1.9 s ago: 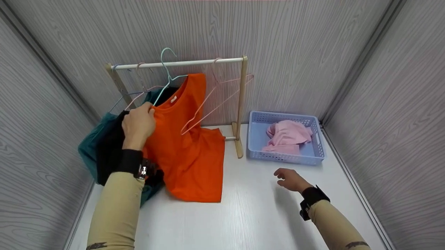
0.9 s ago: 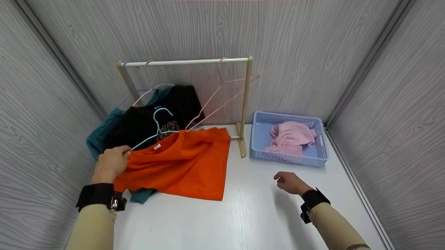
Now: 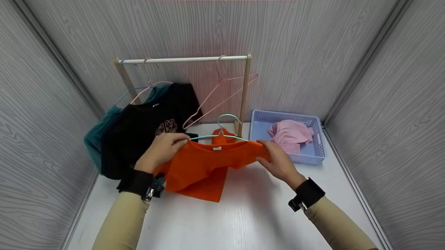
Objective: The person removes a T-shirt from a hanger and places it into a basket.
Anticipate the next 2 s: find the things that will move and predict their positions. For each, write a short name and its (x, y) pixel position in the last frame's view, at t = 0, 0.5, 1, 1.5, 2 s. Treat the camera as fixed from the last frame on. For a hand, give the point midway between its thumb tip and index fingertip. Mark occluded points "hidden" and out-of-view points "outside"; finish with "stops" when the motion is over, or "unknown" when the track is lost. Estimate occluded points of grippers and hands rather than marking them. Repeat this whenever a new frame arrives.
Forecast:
orange T-shirt: (207, 163) (227, 166) (229, 171) (231, 166) (230, 168)
mint green hanger: (221, 133) (245, 129) (242, 135) (224, 135) (221, 134)
left hand: (186, 137) (211, 136) (234, 138) (216, 138) (213, 137)
right hand: (255, 145) (270, 138) (269, 141) (282, 144) (276, 147)

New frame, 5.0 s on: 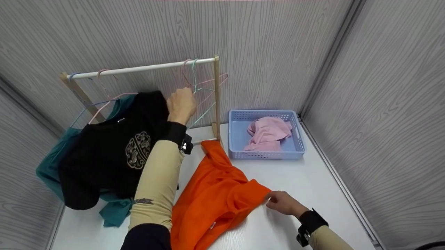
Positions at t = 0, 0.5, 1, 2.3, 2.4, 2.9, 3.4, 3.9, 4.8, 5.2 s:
orange T-shirt: (214, 199) (214, 199) (209, 201) (217, 209) (220, 211) (241, 200) (256, 153) (255, 132) stops
left hand: (189, 93) (185, 101) (156, 128) (174, 180) (174, 180) (175, 181) (175, 184) (172, 189) (174, 190) (176, 188)
right hand: (263, 199) (259, 198) (240, 179) (223, 202) (224, 199) (244, 179) (261, 131) (264, 116) (257, 132) (253, 141)

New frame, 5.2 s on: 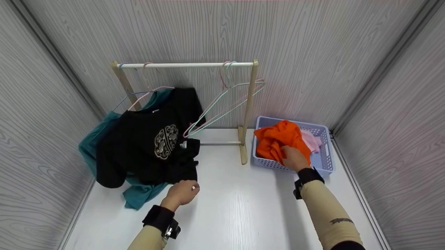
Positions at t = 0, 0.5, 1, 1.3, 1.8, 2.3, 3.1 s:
left hand: (196, 185) (200, 172) (188, 156) (159, 134) (119, 117) (130, 118) (114, 112)
right hand: (279, 150) (282, 171) (278, 186) (276, 190) (277, 194) (276, 198) (274, 200)

